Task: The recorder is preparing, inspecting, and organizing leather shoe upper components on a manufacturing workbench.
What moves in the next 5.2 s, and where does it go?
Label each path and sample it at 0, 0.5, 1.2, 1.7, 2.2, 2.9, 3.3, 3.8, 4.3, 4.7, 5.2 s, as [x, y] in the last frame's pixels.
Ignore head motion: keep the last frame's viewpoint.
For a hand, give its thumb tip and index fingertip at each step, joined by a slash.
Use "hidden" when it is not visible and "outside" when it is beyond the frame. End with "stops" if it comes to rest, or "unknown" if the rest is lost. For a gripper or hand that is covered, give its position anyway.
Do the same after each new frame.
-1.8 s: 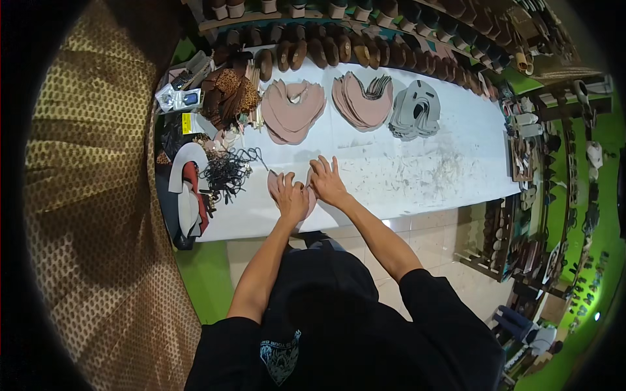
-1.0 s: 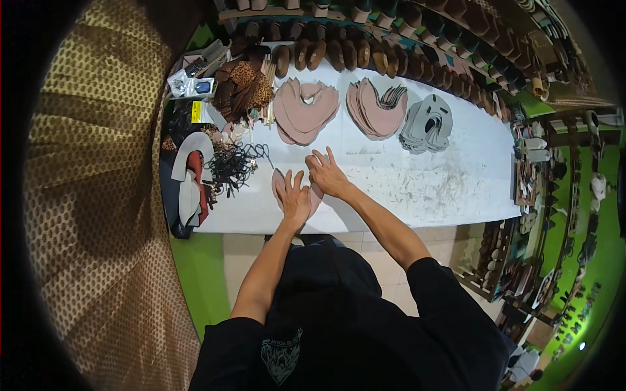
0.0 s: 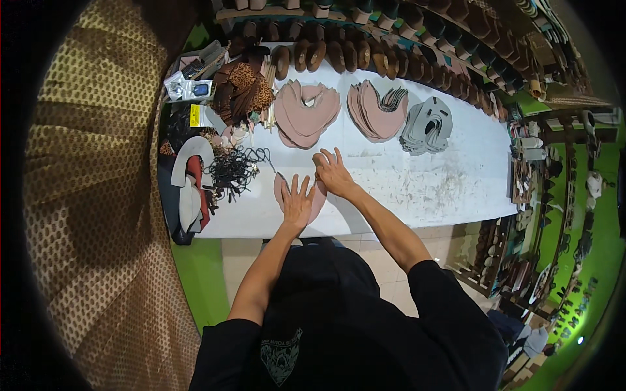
pink U-shaped leather shoe upper: [315, 208] [316, 208] [314, 208] [313, 209] [313, 210] [308, 210] [300, 208] [299, 206] [295, 207] stops
left hand: [312, 195]/[313, 187] [314, 195]/[313, 186] [315, 183]/[313, 182] [315, 184]/[316, 177] [313, 185]/[318, 175] [311, 184]/[315, 176] [275, 178]/[273, 173] [283, 191]/[284, 175] [286, 203]/[290, 181] [286, 204]/[284, 175] [286, 206]/[280, 169]
right hand: [319, 176]/[321, 172] [319, 177]/[323, 169] [324, 175]/[327, 169] [321, 174]/[324, 171] [321, 173]/[328, 172] [321, 190]/[332, 168] [323, 194]/[335, 178] [319, 193]/[329, 179] [300, 210]/[298, 192] [299, 210]/[295, 191] [303, 201]/[319, 183]

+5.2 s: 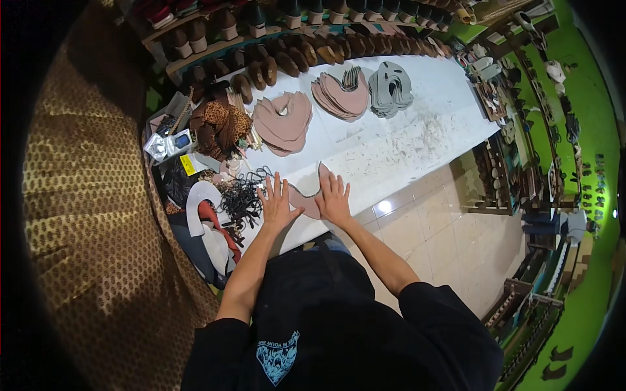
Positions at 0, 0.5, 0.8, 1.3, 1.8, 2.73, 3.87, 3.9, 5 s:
pink U-shaped leather shoe upper: [309, 206] [313, 206] [315, 206] [334, 182] [355, 111] [351, 103] stops
pink U-shaped leather shoe upper: hidden hidden hidden [287, 121] [287, 121] [287, 121] [281, 90] [281, 87] [310, 155]
left hand: [303, 210]/[283, 180] [294, 208]/[279, 192] [293, 200]/[287, 195] [304, 178]/[302, 178] [329, 103]/[326, 101] [270, 165]/[267, 161] [281, 135]/[256, 104] [281, 135]/[256, 104] [301, 168]/[302, 163]
right hand: [316, 199]/[322, 177] [331, 190]/[337, 177] [332, 186]/[335, 184] [356, 169]/[356, 167] [376, 102]/[375, 99] [294, 143]/[293, 138] [286, 85]/[285, 82] [285, 79]/[286, 77] [325, 160]/[323, 157]

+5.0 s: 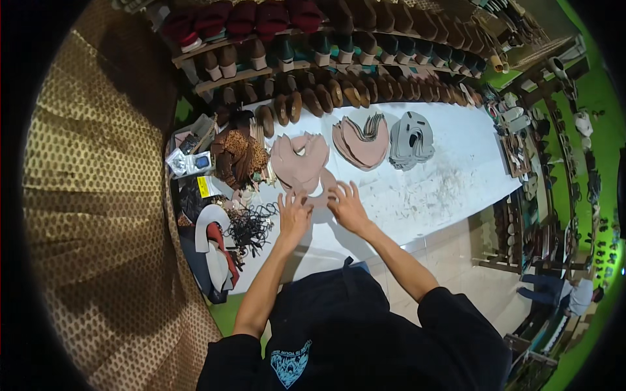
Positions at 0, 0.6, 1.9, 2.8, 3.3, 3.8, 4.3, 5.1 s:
pink U-shaped leather shoe upper: [317, 201] [322, 245] [323, 250] stops
thin black reinforcement strip: hidden hidden hidden [233, 199] [248, 205] [296, 212] [321, 210] [332, 214]
left hand: [309, 211]/[311, 206] [315, 255]/[316, 252] [245, 253]/[240, 245] [234, 216]/[230, 200] [243, 220]/[242, 217] [291, 218]/[289, 214] [309, 218]/[306, 214] [326, 214]/[328, 214]
right hand: [333, 207]/[331, 203] [334, 253]/[334, 249] [272, 235]/[270, 226] [240, 212]/[238, 207] [262, 206]/[260, 200] [300, 214]/[299, 208] [338, 211]/[339, 205] [337, 220]/[335, 209]

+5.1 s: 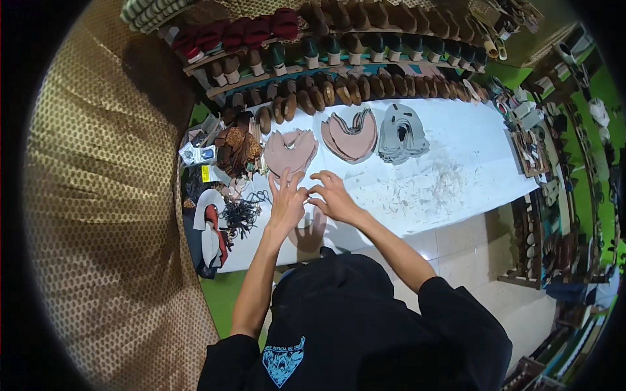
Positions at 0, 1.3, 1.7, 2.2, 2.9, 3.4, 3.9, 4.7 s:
thin black reinforcement strip: [308, 197] [317, 232] [317, 231] [320, 231] [303, 229] [303, 232] [305, 232] [307, 228]
left hand: [302, 197]/[304, 197] [287, 228]/[283, 215] [286, 226]/[285, 211] [288, 222]/[290, 211] [291, 216]/[288, 212] [293, 218]/[288, 211] [301, 224]/[287, 210] [299, 224]/[285, 209]
right hand: [312, 203]/[311, 193] [290, 215]/[293, 213] [291, 214]/[294, 213] [294, 217]/[300, 212] [302, 231]/[307, 228] [302, 236]/[307, 234] [307, 237]/[311, 234] [314, 230]/[319, 227]

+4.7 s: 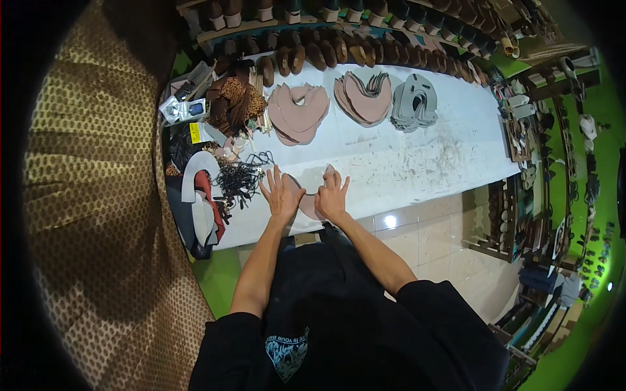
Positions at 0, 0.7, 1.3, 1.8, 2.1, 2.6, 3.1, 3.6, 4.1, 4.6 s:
pink U-shaped leather shoe upper: [310, 206] [319, 210] [322, 206] [323, 204] [327, 202] [327, 197] stops
thin black reinforcement strip: [310, 194] [316, 195] [318, 192] [320, 190] [324, 189] [322, 186] [321, 183] [323, 181] stops
left hand: [302, 189]/[285, 173] [313, 195]/[310, 193] [312, 194]/[312, 193] [317, 191]/[315, 188] [319, 192]/[317, 190] [318, 192]/[316, 189] [320, 191]/[318, 190] [324, 187]/[322, 184] [323, 181]/[320, 180] [321, 182]/[320, 180]
right hand: [318, 196]/[322, 192] [319, 197]/[326, 193] [325, 189]/[327, 178] [323, 190]/[325, 176] [328, 190]/[332, 180] [329, 179]/[330, 176] [325, 178]/[325, 174] [326, 176]/[326, 173] [327, 178]/[328, 172] [326, 171]/[325, 168]

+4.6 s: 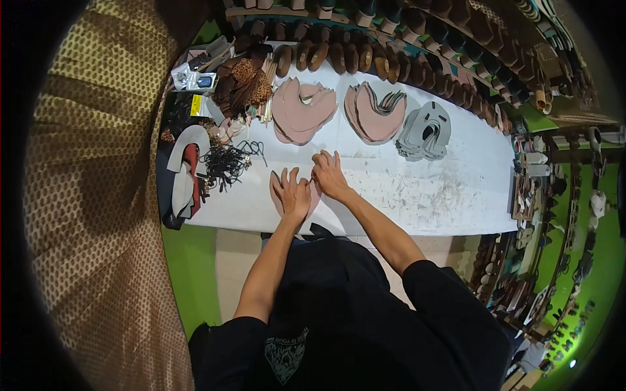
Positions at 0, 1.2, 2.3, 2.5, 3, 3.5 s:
pink U-shaped leather shoe upper: [312, 202] [311, 203] [291, 208] [292, 205] [329, 193] [378, 124]
thin black reinforcement strip: [311, 182] hidden [291, 197] [292, 195] [329, 183] [381, 113]
left hand: [307, 187]/[306, 184] [308, 189]/[311, 180] [276, 186]/[274, 177] [275, 181]/[274, 179] [312, 173]/[310, 172] [351, 100]/[351, 91]
right hand: [316, 177]/[315, 174] [320, 172]/[332, 150] [317, 190]/[324, 186] [323, 187]/[326, 185] [356, 186]/[358, 184] [406, 119]/[410, 110]

